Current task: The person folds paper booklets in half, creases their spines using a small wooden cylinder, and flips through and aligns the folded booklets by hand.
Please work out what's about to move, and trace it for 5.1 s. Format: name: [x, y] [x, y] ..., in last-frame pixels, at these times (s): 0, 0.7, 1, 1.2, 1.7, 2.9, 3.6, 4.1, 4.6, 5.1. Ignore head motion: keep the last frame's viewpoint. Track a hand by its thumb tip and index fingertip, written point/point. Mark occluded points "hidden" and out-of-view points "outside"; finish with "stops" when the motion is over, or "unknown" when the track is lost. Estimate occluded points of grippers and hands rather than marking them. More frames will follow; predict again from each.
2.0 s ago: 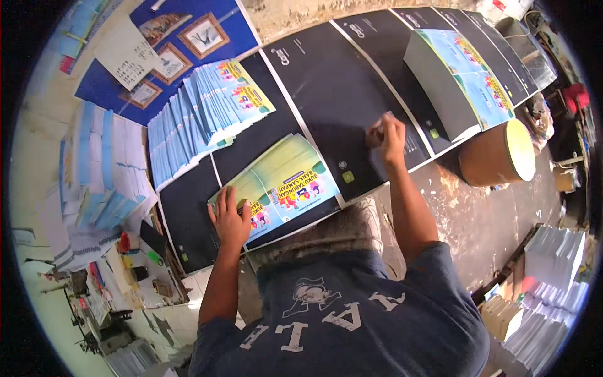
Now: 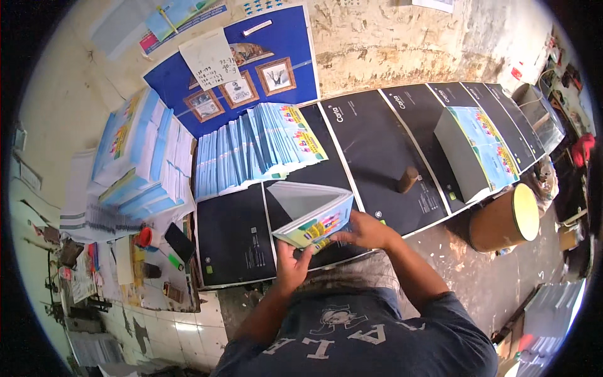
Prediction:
bundle of nested folded booklets: [314, 217] [312, 220] [316, 216] [315, 242] [315, 250] [300, 245] [295, 242] [308, 236] [292, 239] [301, 238]
loose pile of folded booklets: hidden hidden hidden hidden hidden [350, 226] [355, 217] [335, 204] [351, 218] [336, 214]
left hand: [311, 247]/[299, 231] [309, 253]/[306, 243] [309, 248]/[309, 242] [301, 254]/[308, 252] [298, 257]/[308, 253] [276, 249]/[285, 239] [274, 246]/[283, 237] [282, 242]/[290, 234] [271, 245]/[276, 237] [280, 243]/[287, 233]
right hand: [335, 239]/[333, 210] [359, 240]/[360, 153] [332, 227]/[335, 220] [330, 237]/[329, 235] [332, 242]/[326, 245] [351, 222]/[355, 230] [362, 213]/[366, 216] [330, 236]/[332, 236] [352, 222]/[359, 221] [334, 238]/[337, 235]

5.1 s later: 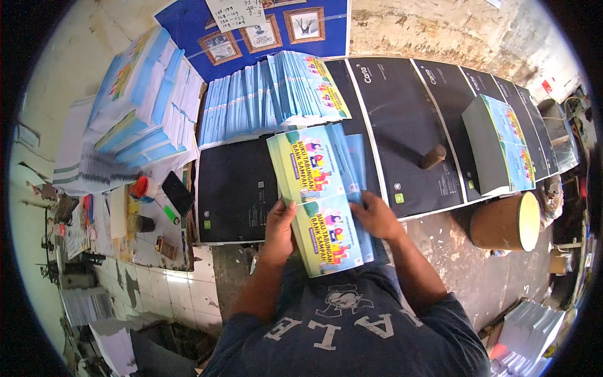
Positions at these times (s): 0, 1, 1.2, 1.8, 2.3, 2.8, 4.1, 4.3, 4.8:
bundle of nested folded booklets: [317, 200] [322, 201] [322, 201] [302, 200] [321, 202] [319, 197] [292, 197] [326, 196] [335, 197]
loose pile of folded booklets: [356, 179] [350, 165] [350, 165] [366, 187] [353, 168] [362, 179] [345, 193] [360, 179] [364, 176]
left hand: [293, 202]/[300, 192] [298, 202]/[310, 191] [298, 203]/[309, 193] [278, 202]/[284, 194] [295, 201]/[299, 189] [299, 195]/[304, 187] [270, 197]/[277, 189] [306, 194]/[313, 189] [312, 198]/[315, 190]
right hand: [350, 204]/[353, 201] [344, 207]/[336, 201] [344, 208]/[336, 203] [375, 192]/[370, 192] [339, 209]/[340, 204] [359, 198]/[364, 177] [358, 197]/[368, 176] [357, 197]/[357, 195] [359, 193]/[359, 194]

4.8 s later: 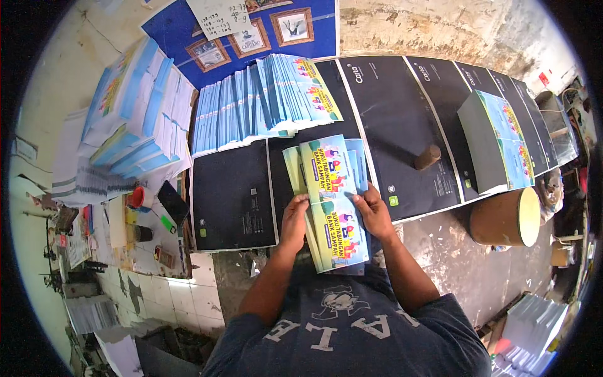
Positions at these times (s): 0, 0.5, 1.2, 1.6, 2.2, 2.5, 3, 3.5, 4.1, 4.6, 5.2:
bundle of nested folded booklets: [329, 202] [331, 204] [294, 206] [281, 204] [314, 205] [323, 205] [327, 203] [326, 203] [286, 206] [280, 205] [278, 209]
loose pile of folded booklets: [358, 179] [358, 180] [340, 201] [336, 201] [351, 193] [355, 188] [354, 188] [356, 186] [335, 202] [332, 202] [329, 205]
left hand: [306, 203]/[309, 195] [316, 205]/[320, 207] [293, 207]/[295, 203] [266, 205]/[272, 199] [309, 206]/[310, 202] [302, 204]/[309, 205] [298, 197]/[301, 194] [319, 203]/[321, 206] [266, 208]/[276, 210] [263, 205]/[273, 209] [264, 211]/[269, 199]
right hand: [354, 197]/[354, 197] [347, 206]/[349, 198] [345, 205]/[348, 195] [347, 203]/[349, 194] [343, 212]/[345, 199] [343, 212]/[348, 208] [346, 208]/[349, 207] [345, 211]/[350, 205] [345, 209]/[351, 204] [342, 209]/[353, 198] [340, 217]/[348, 187]

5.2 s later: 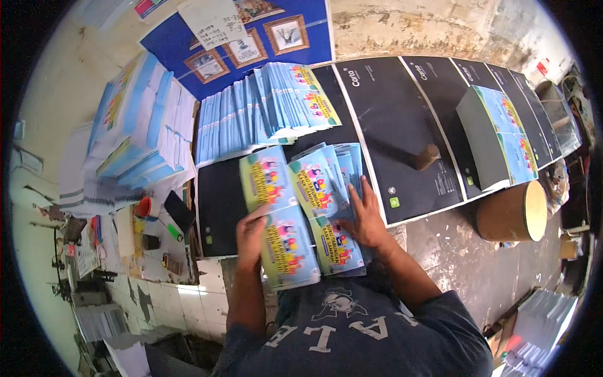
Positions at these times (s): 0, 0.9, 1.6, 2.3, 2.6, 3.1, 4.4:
bundle of nested folded booklets: [279, 215] [320, 209] [300, 214] [328, 211] [292, 211] [321, 210] [278, 211]
loose pile of folded booklets: [329, 209] [352, 191] [343, 201] [353, 186] [337, 204] [353, 185] [332, 204]
left hand: [265, 218]/[269, 206] [314, 210]/[294, 182] [280, 206]/[267, 184] [318, 213]/[320, 211] [283, 209]/[289, 211] [307, 208]/[309, 209] [264, 210]/[270, 207]
right hand: [340, 221]/[347, 191] [342, 216]/[342, 208] stops

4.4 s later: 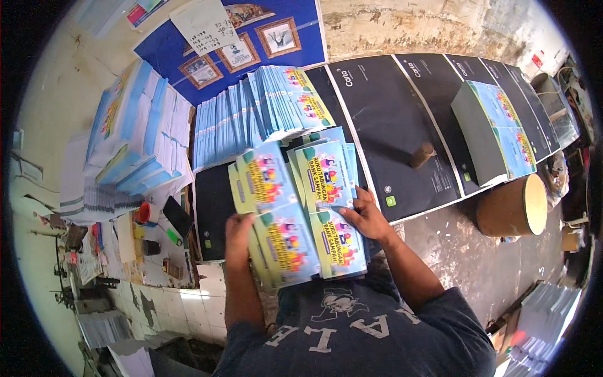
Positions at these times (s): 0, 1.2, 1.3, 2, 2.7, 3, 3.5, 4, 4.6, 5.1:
bundle of nested folded booklets: [275, 213] [283, 209] [293, 209] [312, 212] [269, 210] [322, 207] stops
loose pile of folded booklets: [330, 205] [333, 203] [337, 203] [347, 193] [326, 206] [351, 186] stops
left hand: [261, 212]/[268, 209] [276, 211]/[271, 194] [286, 210]/[277, 189] [301, 209]/[286, 189] [244, 206]/[246, 191] [300, 199]/[300, 184] [293, 200]/[295, 187] [317, 211]/[321, 210] [311, 209]/[313, 209] [303, 209]/[319, 208]
right hand: [342, 213]/[339, 205] [337, 217]/[340, 200] [337, 217]/[340, 200] [331, 223]/[341, 193] [344, 207]/[346, 196] [341, 205]/[340, 203] [341, 209]/[342, 206] [340, 209]/[347, 210] [338, 213]/[346, 204] [346, 206]/[345, 204]

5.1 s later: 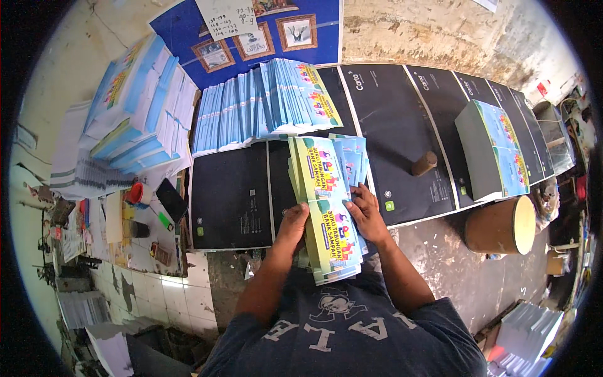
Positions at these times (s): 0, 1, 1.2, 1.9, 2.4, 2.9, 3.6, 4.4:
bundle of nested folded booklets: [326, 205] [311, 204] [323, 205] [266, 202] [265, 203] [321, 203] [309, 203] [271, 201]
loose pile of folded booklets: [354, 187] [351, 194] [357, 187] [329, 206] [329, 205] [356, 187] [350, 199] [331, 202]
left hand: [305, 204]/[319, 205] [300, 203]/[303, 202] [309, 203]/[315, 203] [245, 201]/[261, 200] [252, 202]/[262, 203] [308, 204]/[310, 207] [300, 202]/[303, 202] [252, 197]/[266, 200]
right hand: [347, 205]/[346, 204] [345, 209]/[345, 198] [344, 208]/[343, 204] [341, 209]/[348, 212] [339, 212]/[342, 205] [336, 216]/[341, 203] [352, 209]/[348, 196] [341, 206]/[345, 197]

